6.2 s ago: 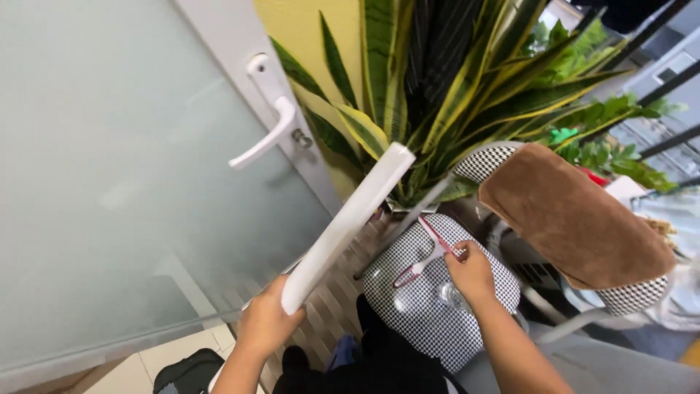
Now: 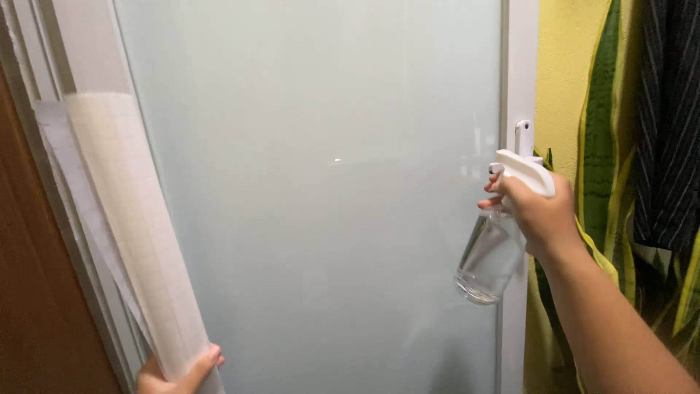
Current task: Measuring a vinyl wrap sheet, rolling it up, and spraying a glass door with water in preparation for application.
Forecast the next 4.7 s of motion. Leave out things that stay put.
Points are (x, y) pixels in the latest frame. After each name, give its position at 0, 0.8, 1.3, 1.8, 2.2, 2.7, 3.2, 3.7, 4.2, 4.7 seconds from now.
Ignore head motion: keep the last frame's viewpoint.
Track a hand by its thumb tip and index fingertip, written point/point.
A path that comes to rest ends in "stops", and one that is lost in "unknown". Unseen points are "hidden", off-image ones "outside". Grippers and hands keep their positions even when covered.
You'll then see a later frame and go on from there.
white vinyl wrap roll: (148, 252) (119, 267) (118, 266) (129, 270) (142, 277) (153, 285) (141, 276) (139, 278) (139, 277) (139, 286)
clear spray bottle with white trigger: (498, 235) (506, 215) (491, 202) (489, 214) (464, 250) (489, 251) (491, 214) (486, 203) (418, 203) (343, 217)
left hand: (218, 348)/(211, 354) (192, 356)/(181, 356) (192, 356)/(187, 360) (197, 362)/(191, 365) (202, 372)/(193, 375) (205, 381)/(192, 385) (201, 372)/(185, 375) (199, 374)/(186, 372) (199, 368)/(191, 373) (201, 369)/(196, 377)
right hand: (499, 185)/(491, 178) (506, 170)/(501, 162) (492, 150)/(487, 148) (486, 163)/(484, 161) (462, 209)/(459, 213) (477, 207)/(474, 212) (488, 161)/(484, 164) (483, 149)/(492, 144) (411, 154)/(420, 155) (325, 170)/(329, 173)

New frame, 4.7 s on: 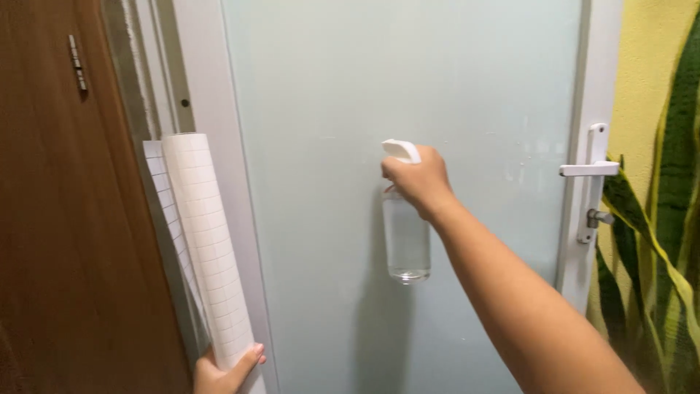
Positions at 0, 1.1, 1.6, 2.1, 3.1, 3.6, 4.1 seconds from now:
white vinyl wrap roll: (211, 266) (218, 269) (220, 267) (220, 267) (226, 278) (221, 287) (211, 270)
clear spray bottle with white trigger: (405, 216) (412, 206) (540, 209) (585, 198) (324, 222) (377, 225) (485, 278)
left hand: (261, 347)/(255, 353) (270, 350)/(261, 350) (273, 349)/(261, 353) (273, 350)/(251, 346) (277, 357)/(265, 357) (275, 365)/(262, 370) (260, 352)/(240, 345)
right hand: (390, 170)/(394, 173) (401, 158)/(404, 158) (545, 158)/(551, 154) (581, 145)/(586, 142) (307, 174)/(316, 174) (364, 176)/(353, 156) (474, 230)/(469, 226)

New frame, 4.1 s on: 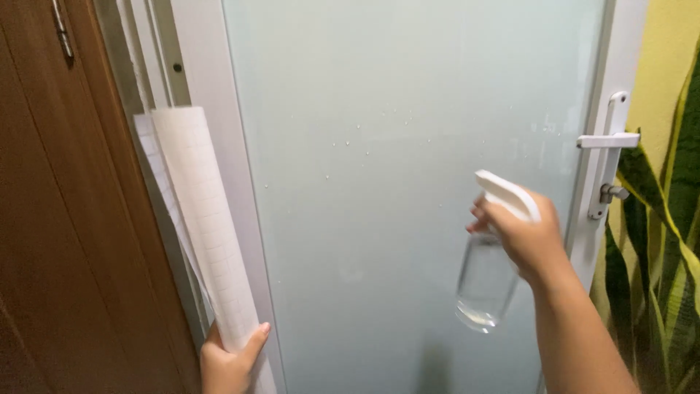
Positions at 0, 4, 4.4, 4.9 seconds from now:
white vinyl wrap roll: (213, 250) (184, 268) (179, 272) (176, 276)
clear spray bottle with white trigger: (492, 257) (459, 253) (396, 258) (326, 275)
left hand: (265, 329)/(245, 323) (260, 357)/(235, 352) (255, 360)/(242, 363) (248, 367)/(224, 363)
right hand: (482, 209)/(477, 204) (459, 213)/(453, 215) (390, 216)/(391, 226) (313, 236)/(317, 243)

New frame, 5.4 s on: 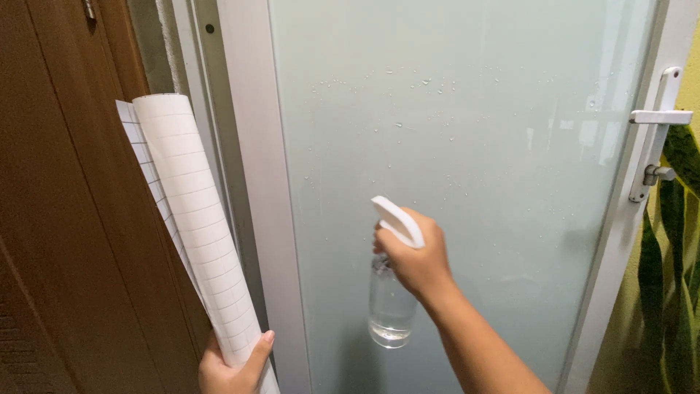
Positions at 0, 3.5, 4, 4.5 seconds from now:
white vinyl wrap roll: (202, 243) hidden hidden (222, 241)
clear spray bottle with white trigger: (394, 277) (476, 300) (445, 272) (418, 298)
right hand: (385, 236)/(380, 240) (468, 275)/(471, 280) (433, 240)/(435, 242) (401, 266)/(404, 271)

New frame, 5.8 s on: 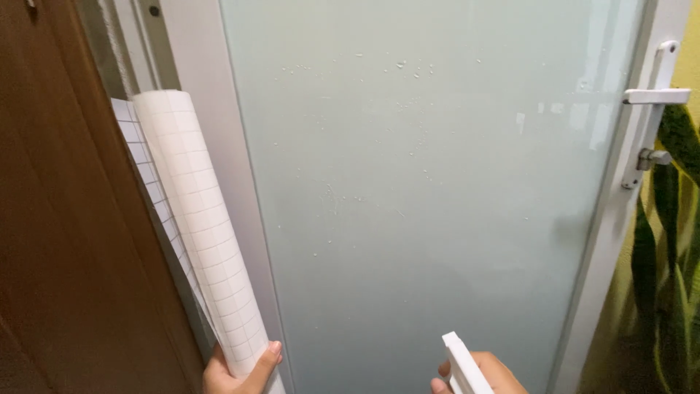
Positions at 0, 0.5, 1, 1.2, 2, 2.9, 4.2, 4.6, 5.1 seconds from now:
white vinyl wrap roll: (208, 241) (195, 240) (195, 243) (191, 241) (191, 240) (190, 239) (187, 241) (188, 249) (174, 254)
clear spray bottle with white trigger: (465, 370) (469, 359) (537, 353) (593, 357) (657, 377) (626, 373) (420, 306) (370, 326) (329, 354)
left hand: (276, 346)/(263, 343) (274, 343)/(259, 342) (270, 345)/(254, 343) (267, 347)/(249, 340) (267, 346)/(243, 333) (270, 344)/(244, 336) (268, 337)/(251, 336) (263, 346)/(244, 344) (253, 348)/(242, 346)
right hand: (435, 381)/(443, 379) (445, 343)/(447, 345) (506, 333)/(511, 324) (570, 329)/(568, 322) (636, 350)/(631, 336) (610, 349)/(601, 326) (407, 277)/(411, 279) (356, 293)/(362, 296) (324, 349)/(331, 351)

